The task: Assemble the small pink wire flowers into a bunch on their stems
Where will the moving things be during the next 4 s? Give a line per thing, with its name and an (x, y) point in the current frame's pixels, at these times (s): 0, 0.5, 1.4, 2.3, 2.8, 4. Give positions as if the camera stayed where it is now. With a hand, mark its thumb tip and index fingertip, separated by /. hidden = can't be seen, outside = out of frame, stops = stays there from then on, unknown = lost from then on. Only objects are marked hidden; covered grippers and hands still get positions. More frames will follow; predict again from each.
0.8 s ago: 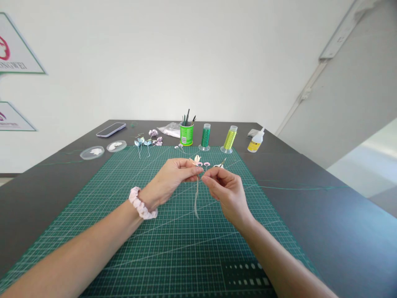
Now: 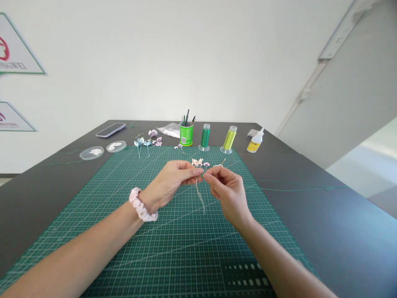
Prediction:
left hand: (209, 169)/(197, 177) (208, 171)/(196, 175) (202, 166)/(204, 173) (207, 170)/(199, 177) (208, 172)/(197, 177) (206, 172)/(200, 180)

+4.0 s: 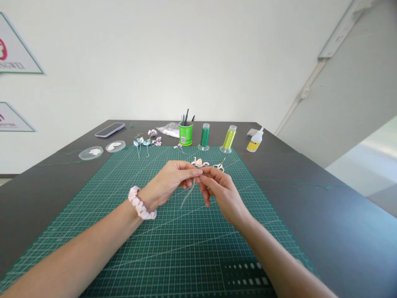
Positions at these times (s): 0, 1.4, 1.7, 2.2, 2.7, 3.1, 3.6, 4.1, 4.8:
right hand: (198, 176)/(198, 178) (203, 173)/(206, 181) stops

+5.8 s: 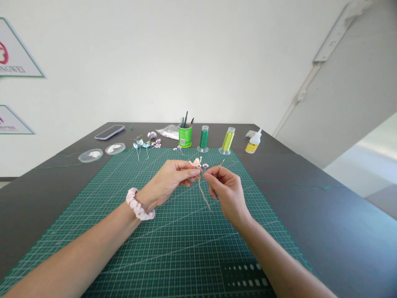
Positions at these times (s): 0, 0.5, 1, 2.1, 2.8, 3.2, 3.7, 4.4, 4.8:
left hand: (205, 172)/(201, 178) (205, 172)/(200, 177) (204, 171)/(200, 176) (203, 168)/(202, 172) (204, 173)/(201, 173) (205, 172)/(200, 172) (204, 173)/(197, 175) stops

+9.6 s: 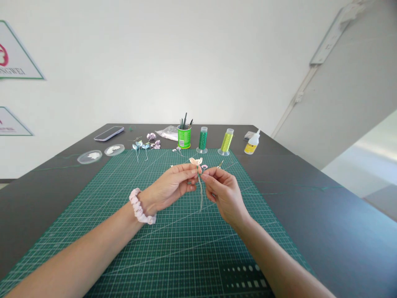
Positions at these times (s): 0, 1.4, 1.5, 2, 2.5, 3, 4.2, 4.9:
right hand: (202, 173)/(203, 180) (201, 173)/(203, 181) (201, 173)/(204, 181) (201, 173)/(203, 181) (200, 174)/(203, 181) (200, 174)/(202, 181) (197, 178)/(200, 184) (195, 182)/(200, 188)

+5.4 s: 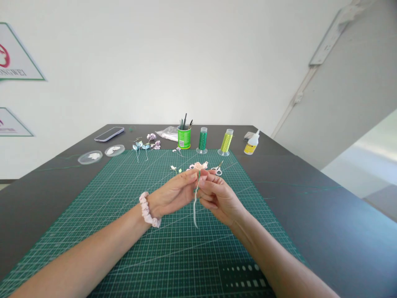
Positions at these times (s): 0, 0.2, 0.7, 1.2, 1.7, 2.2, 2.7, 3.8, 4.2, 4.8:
left hand: (202, 172)/(209, 177) (201, 172)/(201, 171) (201, 174)/(195, 177) (200, 174)/(195, 178) (200, 173)/(198, 175) (201, 173)/(198, 176) (202, 172)/(197, 176) (203, 172)/(200, 177) stops
right hand: (197, 181)/(205, 186) (197, 176)/(203, 181) (190, 176)/(197, 185) (193, 176)/(195, 184) (196, 178)/(200, 184) stops

